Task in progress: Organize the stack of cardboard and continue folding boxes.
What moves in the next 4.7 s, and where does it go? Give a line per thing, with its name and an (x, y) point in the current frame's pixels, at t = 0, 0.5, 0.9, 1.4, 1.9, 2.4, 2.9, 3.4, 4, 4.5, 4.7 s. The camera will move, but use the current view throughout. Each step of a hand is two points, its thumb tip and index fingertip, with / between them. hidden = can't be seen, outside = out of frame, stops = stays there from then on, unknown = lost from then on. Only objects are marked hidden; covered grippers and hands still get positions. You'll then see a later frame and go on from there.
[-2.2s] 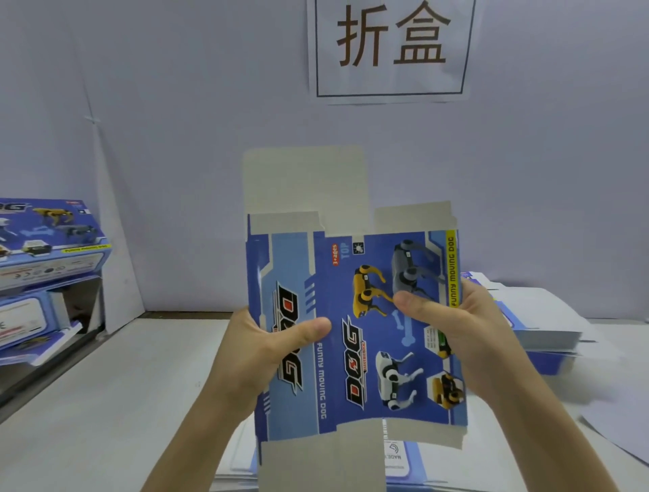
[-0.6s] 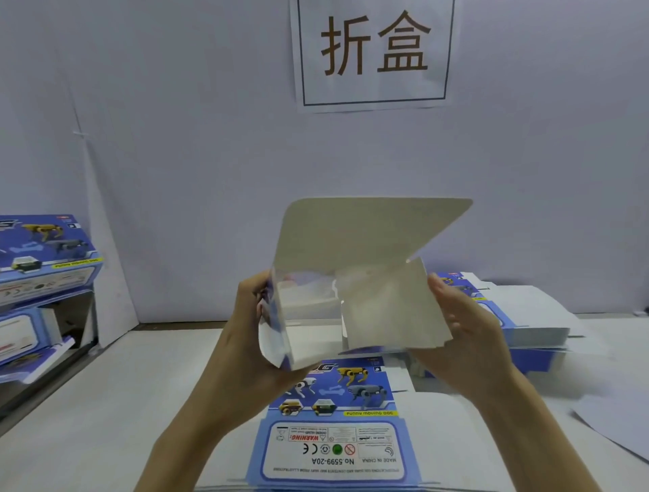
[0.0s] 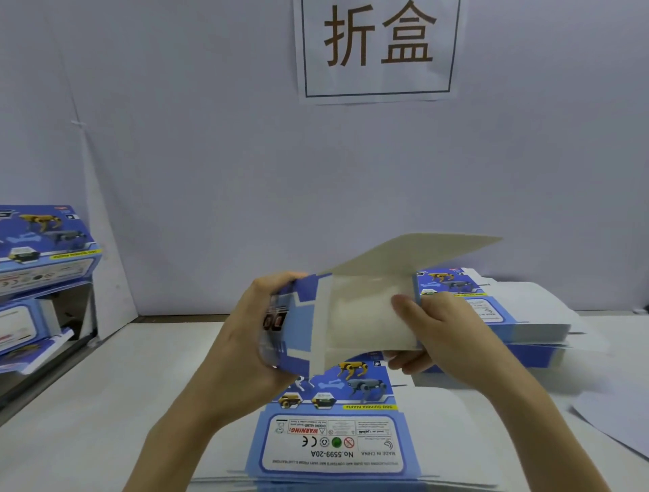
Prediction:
blue robot dog toy box: (345, 314) (354, 301) (338, 304) (320, 314) (333, 309) (333, 307) (316, 269) (318, 288) (320, 306) (320, 305) (317, 311)
left hand: (320, 365)/(306, 282) (352, 378)/(298, 264) unknown
right hand: (385, 298)/(389, 337) (404, 307)/(406, 332) (382, 305)/(388, 336) (370, 312)/(379, 344) (367, 306)/(366, 299) (362, 305)/(360, 293) (386, 271)/(380, 325) (438, 253)/(418, 253) (380, 295)/(361, 294) (449, 253)/(446, 225) (471, 242)/(436, 232)

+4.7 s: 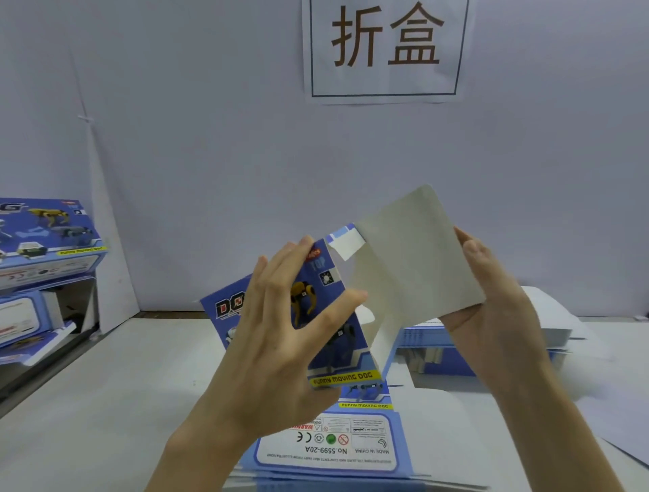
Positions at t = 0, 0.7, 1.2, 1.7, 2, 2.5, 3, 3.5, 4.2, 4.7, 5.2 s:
blue robot dog toy box: (319, 309) (309, 309) (301, 303) (295, 297) (285, 290) (277, 291) (323, 264) (336, 353) (347, 368) (345, 367) (339, 364)
left hand: (349, 369)/(355, 288) (362, 357)/(352, 283) (357, 350)/(343, 270) (346, 340)/(314, 259) (340, 334)/(300, 241) (334, 331)/(303, 258) (314, 315)/(230, 245) (318, 378)/(305, 309) (322, 377)/(312, 306) (325, 378)/(313, 312) (324, 373)/(312, 307)
right hand: (475, 245)/(440, 233) (390, 271)/(379, 243) (361, 307)/(332, 246) (324, 340)/(319, 264) (329, 324)/(344, 271) (322, 320)/(321, 276) (354, 296)/(413, 235) (401, 273)/(393, 255) (407, 284)/(370, 287) (401, 273)/(393, 297) (385, 314)/(381, 320)

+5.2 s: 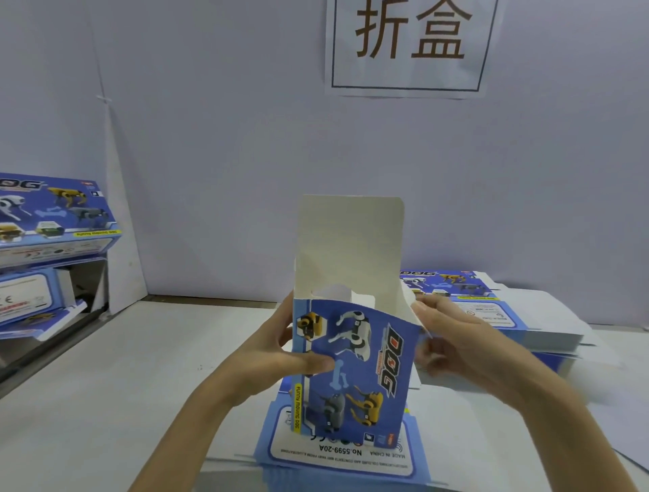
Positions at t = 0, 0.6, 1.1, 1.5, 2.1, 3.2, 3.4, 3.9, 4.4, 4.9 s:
blue robot dog toy box: (352, 355) (352, 352) (350, 357) (352, 357) (356, 357) (361, 361) (363, 362) (362, 368) (211, 305) outside
left hand: (337, 363)/(325, 297) (317, 312)/(290, 230) (290, 292)/(286, 267) (279, 315)/(285, 297) (337, 345)/(292, 271) (343, 374)/(329, 310) (342, 373)/(328, 314) (340, 393)/(330, 324) (175, 368)/(184, 349) outside
right hand: (401, 307)/(395, 314) (417, 304)/(394, 287) (414, 311)/(397, 301) (417, 323)/(400, 292) (457, 285)/(430, 272) (375, 242)/(369, 237) (375, 239)/(365, 228) (368, 239)/(362, 229) (294, 328)/(276, 323) (230, 384)/(217, 374)

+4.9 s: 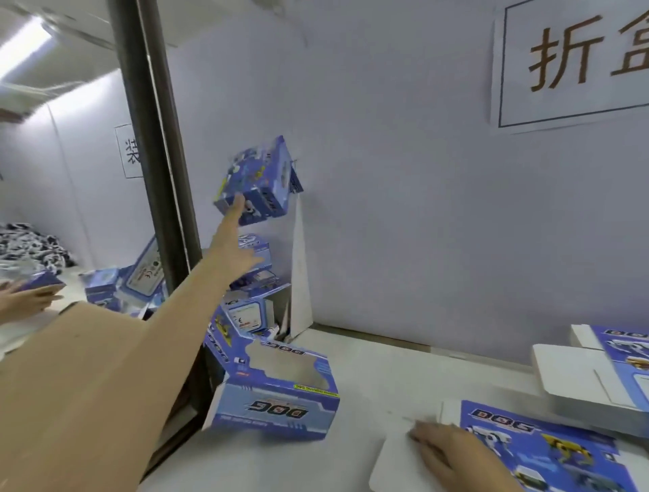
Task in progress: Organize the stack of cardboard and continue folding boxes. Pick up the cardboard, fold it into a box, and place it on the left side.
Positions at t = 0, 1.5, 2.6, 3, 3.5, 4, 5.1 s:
blue robot dog toy box: (542, 462) outside outside outside (647, 338) outside outside
left hand: (258, 204)/(247, 217) (445, 399)/(446, 395) (466, 328)/(460, 297) (542, 386)/(547, 376) (514, 366)/(544, 366) (527, 352)/(550, 339) (517, 334)/(503, 311)
right hand: (408, 430)/(392, 416) (457, 416)/(442, 411) (646, 345)/outside (574, 381)/outside (575, 383)/(608, 313) (614, 374)/(606, 324) outside

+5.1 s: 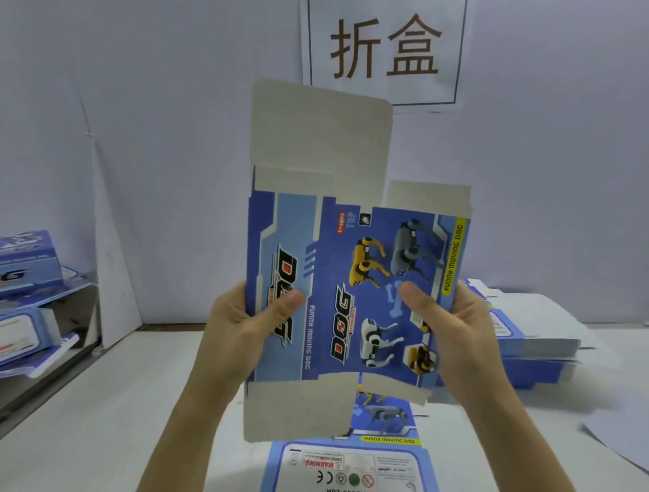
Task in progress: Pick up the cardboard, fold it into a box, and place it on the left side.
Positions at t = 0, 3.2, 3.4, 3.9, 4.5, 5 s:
blue robot dog toy box: (350, 292) (368, 341) (358, 321) (312, 326) (336, 291) (338, 309)
left hand: (293, 298)/(290, 279) (362, 412)/(344, 275) (323, 319)/(330, 283) (238, 301)/(241, 331) (366, 368)/(297, 238) (345, 381)/(300, 245)
right hand: (405, 285)/(396, 281) (410, 323)/(405, 352) (410, 337)/(390, 354) (362, 320)/(372, 356) (356, 317)/(359, 351) (442, 263)/(421, 266)

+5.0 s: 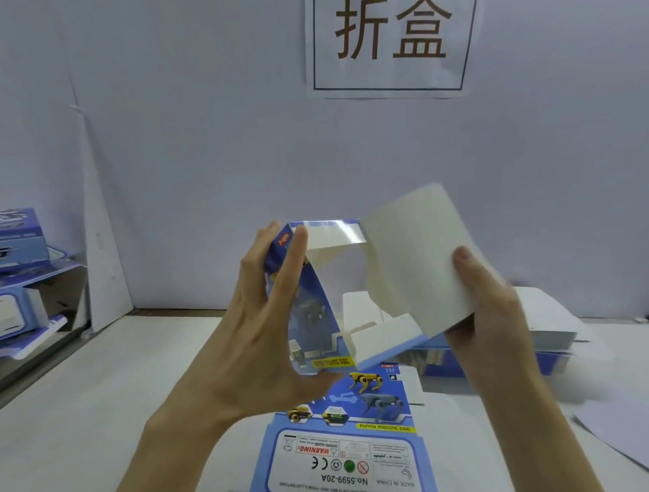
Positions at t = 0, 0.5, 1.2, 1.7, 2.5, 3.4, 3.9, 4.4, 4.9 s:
blue robot dog toy box: (340, 294) (350, 299) (317, 304) (316, 302) (296, 297) (327, 319) (333, 320) (296, 294) (286, 286)
left hand: (345, 367)/(302, 225) (371, 375)/(343, 244) (357, 366)/(357, 289) (360, 361)/(361, 283) (360, 342)/(348, 266) (309, 298)/(298, 227) (308, 299)/(302, 235) (340, 325)/(357, 260) (272, 265)/(264, 284)
right hand: (448, 250)/(426, 252) (430, 267)/(410, 267) (434, 253)/(405, 254) (432, 251)/(418, 243) (349, 327)/(327, 247) (398, 273)/(400, 239) (403, 268)/(386, 243) (327, 355)/(369, 227) (356, 297)/(374, 265)

